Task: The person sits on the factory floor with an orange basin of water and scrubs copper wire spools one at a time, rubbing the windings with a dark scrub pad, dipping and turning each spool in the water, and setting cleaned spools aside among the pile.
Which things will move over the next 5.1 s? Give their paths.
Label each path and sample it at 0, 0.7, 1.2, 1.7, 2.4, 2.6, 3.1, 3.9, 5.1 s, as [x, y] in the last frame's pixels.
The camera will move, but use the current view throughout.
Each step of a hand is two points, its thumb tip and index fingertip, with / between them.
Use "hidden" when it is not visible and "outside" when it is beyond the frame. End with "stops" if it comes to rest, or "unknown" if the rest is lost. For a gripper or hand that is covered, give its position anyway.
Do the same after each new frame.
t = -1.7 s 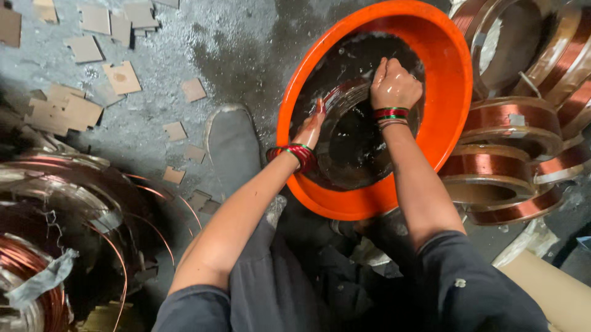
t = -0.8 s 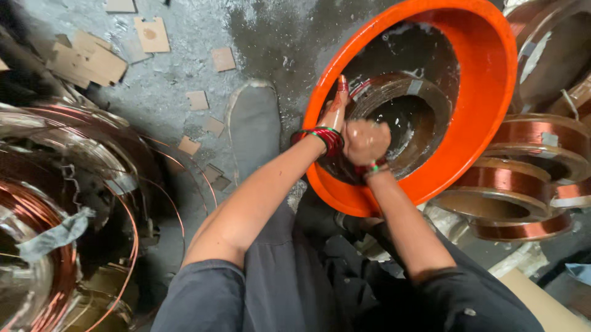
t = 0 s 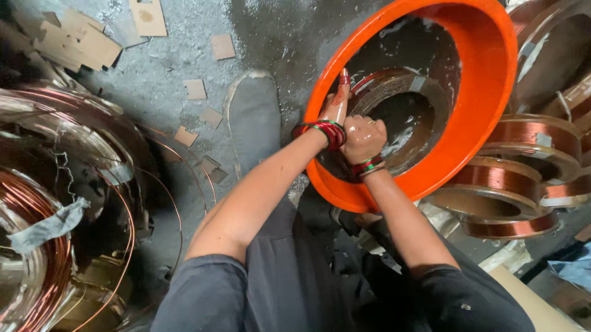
copper wire spool: [395, 120] [398, 106] [398, 105] [404, 102] [407, 103] [397, 108] [391, 104] [399, 117] [396, 117]
dark scrub pad: [373, 93] [398, 116] [386, 83] [361, 76] [362, 77] [409, 44] [436, 48] hidden [430, 57]
left hand: [346, 75]/[351, 98] [405, 55]/[399, 43] [343, 80]/[333, 81] [340, 98]/[346, 110] [340, 110]/[346, 123] [336, 107]/[342, 119] [356, 114]/[341, 86] [349, 90]/[346, 88] [347, 84]/[344, 112]
right hand: [346, 112]/[354, 117] [392, 108]/[407, 115] [361, 91]/[375, 81] [359, 60]/[371, 62] [373, 60]/[382, 59] [400, 43]/[410, 44] [440, 33]/[447, 41] [377, 97]/[383, 93] [405, 51]/[413, 49]

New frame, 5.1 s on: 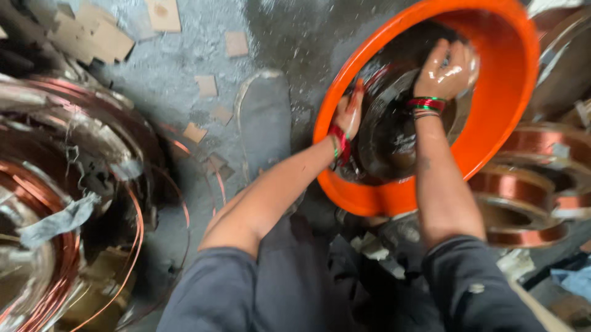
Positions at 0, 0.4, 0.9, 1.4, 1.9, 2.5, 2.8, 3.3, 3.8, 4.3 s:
copper wire spool: [406, 120] [414, 109] [423, 103] [423, 100] [423, 102] [416, 105] [420, 104] [423, 106] [424, 105] [426, 102]
dark scrub pad: [445, 61] [458, 35] [370, 94] hidden hidden [433, 42] [381, 77] [464, 122] [431, 86] [395, 127]
left hand: [358, 85]/[354, 113] [358, 79]/[362, 70] [356, 76]/[360, 67] [354, 75]/[370, 73] [354, 73]/[366, 70] [358, 73]/[367, 74] [356, 69]/[366, 72] [367, 72]/[371, 72] [366, 81]/[367, 90] [369, 74]/[376, 69]
right hand: [420, 53]/[428, 52] [449, 28]/[449, 30] [362, 80]/[373, 83] [360, 122]/[363, 117] [377, 75]/[384, 76] [443, 15]/[440, 24] [413, 43]/[416, 54] [542, 119]/[524, 122] [413, 79]/[427, 81] [384, 118]/[388, 116]

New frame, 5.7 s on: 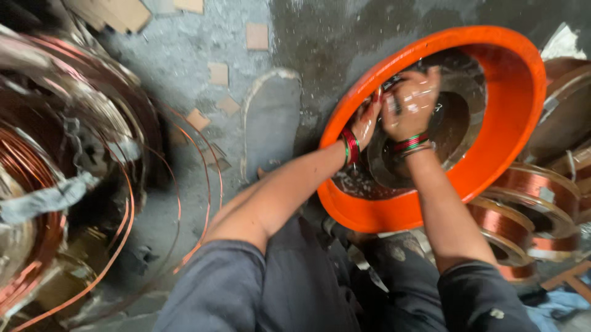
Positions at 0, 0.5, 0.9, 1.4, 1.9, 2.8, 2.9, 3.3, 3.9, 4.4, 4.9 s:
copper wire spool: [427, 127] [421, 126] [415, 129] [418, 138] [413, 145] [416, 145] [421, 144] [420, 145] [408, 142] [411, 147] [414, 145]
dark scrub pad: [395, 100] [476, 72] [481, 78] [422, 159] [430, 143] [450, 104] [399, 122] [400, 120] [474, 104] [412, 158] [394, 148]
left hand: [384, 91]/[385, 83] [382, 88]/[379, 84] [377, 100]/[374, 97] [385, 152]/[383, 102] [389, 99]/[380, 90] [377, 100]/[376, 112] [378, 101]/[377, 113] [380, 107]/[376, 111] [391, 145]/[374, 103] [410, 123]/[415, 83] [366, 107]/[363, 116]
right hand: [412, 84]/[415, 89] [465, 63]/[466, 69] [472, 76]/[473, 82] [463, 168]/[458, 173] [394, 123]/[406, 121] [434, 95]/[434, 94] [417, 101]/[419, 102] [417, 100]/[423, 102] [469, 98]/[470, 99] [430, 138]/[433, 144] [409, 123]/[406, 128]

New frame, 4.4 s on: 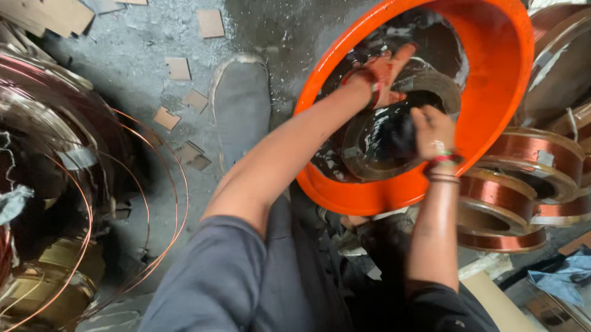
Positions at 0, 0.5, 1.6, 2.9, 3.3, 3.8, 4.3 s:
dark scrub pad: [403, 134] [380, 125] [368, 109] hidden [411, 145] [376, 144] [380, 127]
left hand: [396, 96]/[398, 53] [349, 85]/[349, 95] [352, 86]/[351, 111] [355, 90]/[349, 105] [357, 91]/[349, 90] [357, 92]/[345, 83] [354, 79]/[350, 91]
right hand: [419, 111]/[423, 116] [393, 97]/[391, 103] [376, 89]/[384, 82] [456, 63]/[451, 74] [450, 156]/[443, 163] [384, 112]/[402, 101] [392, 131]/[397, 117]

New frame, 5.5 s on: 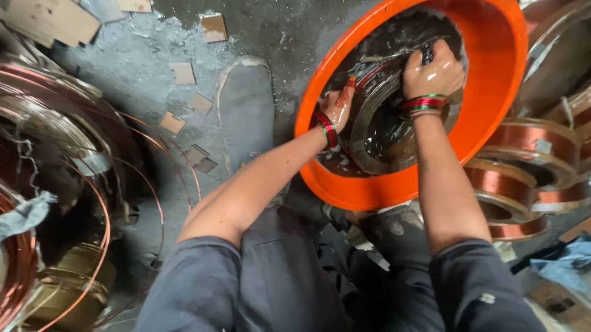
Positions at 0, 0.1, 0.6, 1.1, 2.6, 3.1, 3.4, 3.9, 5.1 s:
copper wire spool: [399, 115] [402, 114] [406, 110] [410, 108] [403, 114] [396, 114] [407, 113] [402, 108] [412, 110]
dark scrub pad: [426, 55] [408, 72] [359, 124] [353, 136] [426, 66] [428, 54] [408, 126] [405, 96] hidden
left hand: [355, 81]/[350, 101] [353, 81]/[349, 99] [347, 76]/[354, 86] [347, 73]/[351, 90] [362, 104]/[354, 93] [354, 120]/[350, 96] [374, 146]/[383, 101] [357, 146]/[369, 130] [366, 85]/[358, 81]
right hand: [403, 66]/[414, 68] [394, 72]/[403, 74] [361, 118]/[373, 116] [355, 121]/[367, 121] [422, 66]/[431, 68] [431, 55]/[439, 60] [455, 115]/[450, 122] [376, 97]/[394, 88] [435, 44]/[437, 47]

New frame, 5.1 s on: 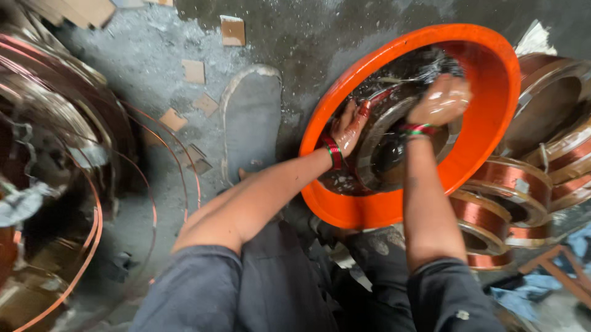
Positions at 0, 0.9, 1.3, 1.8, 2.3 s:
copper wire spool: [406, 136] [394, 131] [402, 131] [407, 132] [410, 129]
dark scrub pad: hidden [416, 164] [397, 149] [367, 124] [371, 115]
left hand: [367, 107]/[358, 102] [394, 93]/[384, 76] [357, 108]/[355, 99] [359, 95]/[369, 86] [358, 97]/[369, 87]
right hand: [435, 80]/[436, 82] [457, 137]/[446, 148] [378, 109]/[395, 107] [360, 115]/[376, 111] [371, 100]/[380, 106]

